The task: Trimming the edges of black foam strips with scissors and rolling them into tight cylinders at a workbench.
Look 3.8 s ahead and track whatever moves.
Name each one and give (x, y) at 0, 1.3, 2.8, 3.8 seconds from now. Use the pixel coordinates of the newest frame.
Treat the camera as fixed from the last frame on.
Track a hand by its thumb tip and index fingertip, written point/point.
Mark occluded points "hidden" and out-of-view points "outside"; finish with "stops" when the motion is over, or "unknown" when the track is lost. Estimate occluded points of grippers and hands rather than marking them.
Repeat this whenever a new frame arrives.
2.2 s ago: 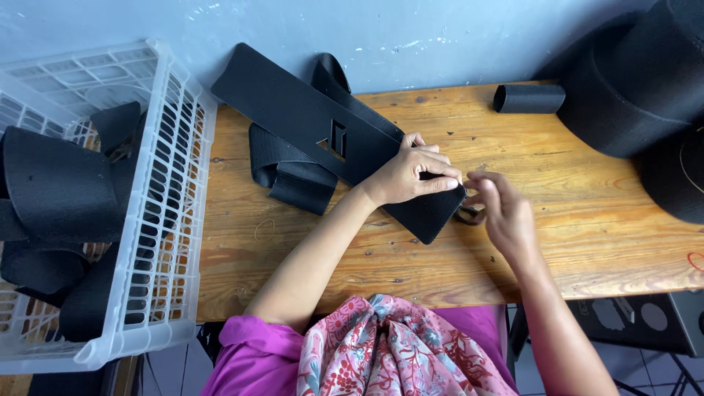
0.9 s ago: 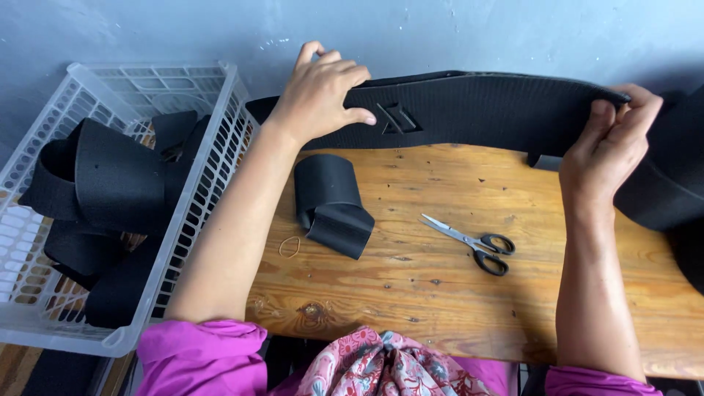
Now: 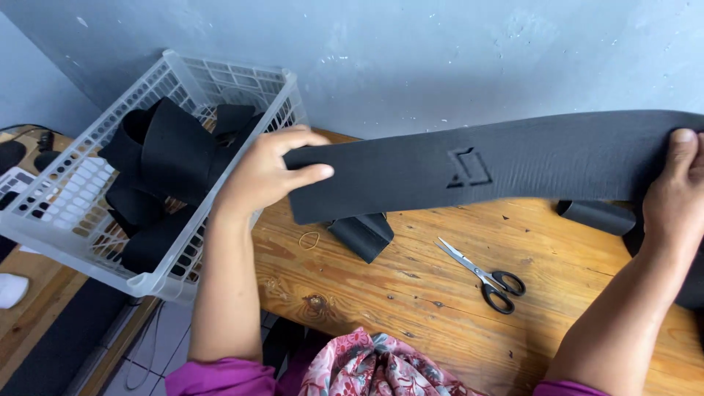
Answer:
black strip with logo cutout: (484, 165) (455, 134) (479, 152) (563, 109)
trimmed black foam strip: (484, 165) (94, 37) (222, 105) (222, 105)
long curled black strip: (361, 232) (361, 232) (361, 232) (356, 193)
left hand: (332, 170)/(332, 148) outside (228, 199)/(199, 149) (347, 152)/(338, 174)
right hand: (690, 134)/(674, 138) (583, 178)/(591, 186) (581, 193)/(582, 197) (623, 187)/(618, 195)

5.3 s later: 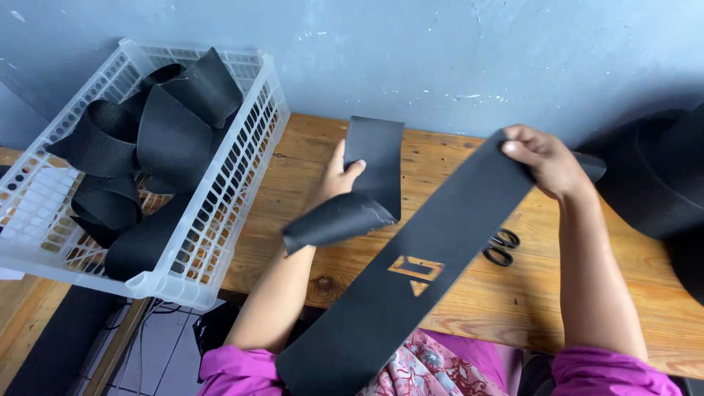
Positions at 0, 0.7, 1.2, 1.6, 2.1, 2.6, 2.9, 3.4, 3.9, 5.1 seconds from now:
black strip with logo cutout: (416, 267) (399, 262) (374, 294) (436, 178) (449, 200) (430, 209) (431, 213) (431, 200) (423, 209) (420, 207)
long curled black strip: (363, 192) (375, 206) (392, 233) (427, 193) (431, 172) (431, 169) (435, 175) (436, 158) (421, 176) (421, 171)
left hand: (363, 157)/(345, 137) (388, 168)/(371, 120) (423, 185)/(420, 129) (381, 245)/(396, 202) (345, 188)/(352, 173) (332, 181)/(324, 186) (336, 183)/(323, 180) (329, 166)/(325, 167) (318, 162)/(316, 158) (319, 157)/(313, 164)
right hand: (504, 147)/(502, 143) (473, 155)/(459, 157) (455, 177)/(456, 172) (539, 131)/(549, 149) (542, 135)/(558, 160) (535, 149)/(554, 171) (539, 161)/(548, 181) (543, 158)/(538, 173) (527, 168)/(525, 170) (525, 169)/(523, 169)

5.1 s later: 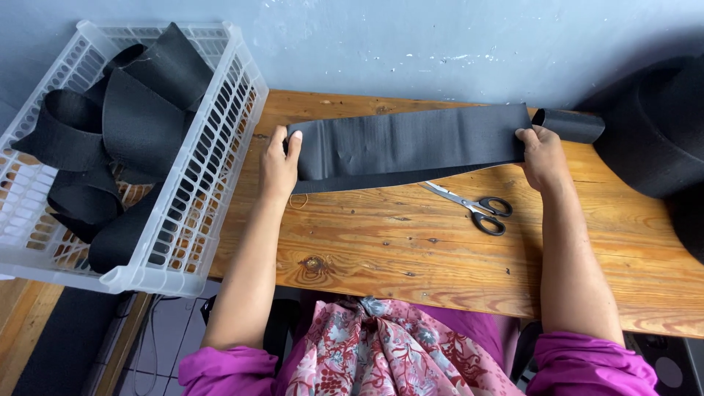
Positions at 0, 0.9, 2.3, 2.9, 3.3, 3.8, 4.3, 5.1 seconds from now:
black strip with logo cutout: (407, 178) (409, 172) (400, 145) stops
long curled black strip: (407, 141) (418, 136) (396, 161) (411, 149) (396, 157) (329, 225) (275, 338) (300, 330)
short rolled black strip: (569, 125) (569, 125) (569, 125) (569, 125) (569, 125) (569, 125) (573, 108) (552, 119)
left hand: (296, 133)/(291, 140) (298, 133)/(301, 135) (381, 169)/(346, 126) (393, 171)/(362, 128) (380, 172)/(360, 139) (295, 226)/(303, 178) (247, 327)/(290, 310) (323, 309)/(319, 287)
right hand: (518, 131)/(516, 131) (522, 126)/(518, 124) (427, 155)/(420, 150) (410, 179)/(438, 127) (415, 191)/(430, 136) (565, 142)/(579, 97) (573, 105)/(562, 103) (541, 109)/(522, 113)

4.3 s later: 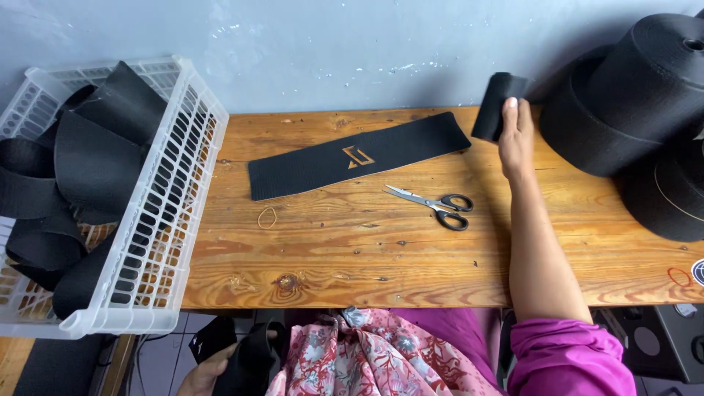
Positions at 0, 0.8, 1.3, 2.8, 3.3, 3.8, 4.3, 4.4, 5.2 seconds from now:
long curled black strip: (251, 363) (279, 352) (288, 341) hidden hidden hidden (269, 353) (269, 353) (277, 373)
short rolled black strip: (497, 107) (476, 118) (469, 119) (349, 139) (369, 135) (383, 131) (363, 185) (327, 257) (302, 337)
left hand: (224, 356)/(270, 333) (304, 327)/(301, 305) (291, 359)/(273, 333) (338, 143)/(323, 131) (331, 143)/(322, 136) (352, 181)/(350, 142) (281, 338)/(287, 283) (272, 347)/(269, 263) (287, 382)/(286, 330)
right hand: (512, 101)/(504, 101) (483, 108)/(469, 114) (479, 107)/(463, 113) (422, 147)/(419, 118) (429, 135)/(430, 122) (412, 149)/(411, 134) (382, 190)/(373, 160) (359, 244)/(337, 223) (328, 343)/(308, 313)

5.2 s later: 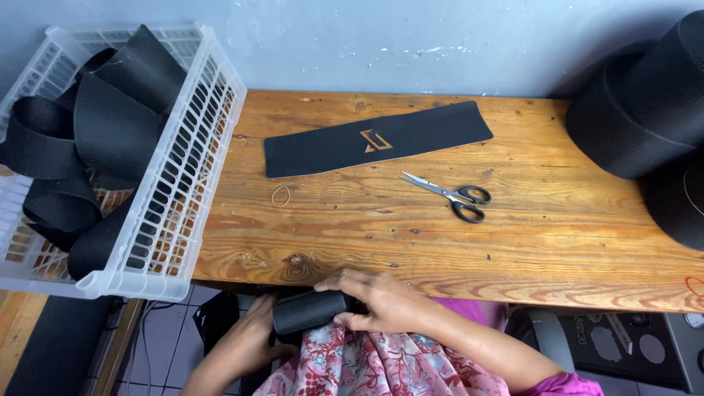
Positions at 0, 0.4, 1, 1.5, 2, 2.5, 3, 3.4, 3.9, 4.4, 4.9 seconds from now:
long curled black strip: (280, 346) (299, 310) (260, 348) (279, 348) (300, 349) (325, 350) (303, 302) (343, 209) (307, 215) (214, 348) (246, 318)
short rolled black strip: (311, 311) (340, 243) (369, 199) (379, 180) (368, 214) (409, 206) (458, 180) (345, 263) (294, 276) (220, 339) hidden
left hand: (289, 356)/(290, 306) (296, 337)/(320, 306) (281, 329)/(293, 320) (199, 280)/(205, 248) (242, 244)/(260, 212) (352, 323)/(362, 295) (296, 298)/(294, 282) (307, 263)/(318, 238) (285, 295)/(271, 253) (200, 365)/(212, 336) (236, 290)/(252, 296)
right hand: (335, 320)/(317, 289) (364, 264)/(356, 222) (393, 227)/(379, 198) (400, 210)/(385, 183) (387, 246)/(385, 222) (438, 245)/(424, 217) (476, 230)/(480, 197) (374, 299)/(374, 250) (380, 277)/(373, 237) (396, 239)/(388, 215) (409, 231)/(401, 210)

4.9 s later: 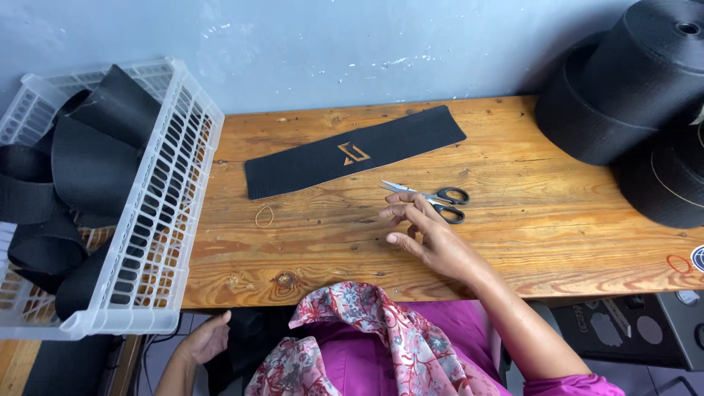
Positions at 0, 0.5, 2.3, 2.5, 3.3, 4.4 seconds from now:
long curled black strip: (244, 341) (271, 338) hidden hidden hidden hidden
black roll with white core: hidden outside hidden hidden (347, 153) (341, 158)
left hand: (233, 314)/(250, 318) (265, 311)/(260, 320) (380, 231)/(387, 228) (380, 229)/(387, 223) (340, 164)/(330, 130) (323, 167)/(336, 141)
right hand: (390, 238)/(381, 218) (440, 209)/(434, 187) unknown

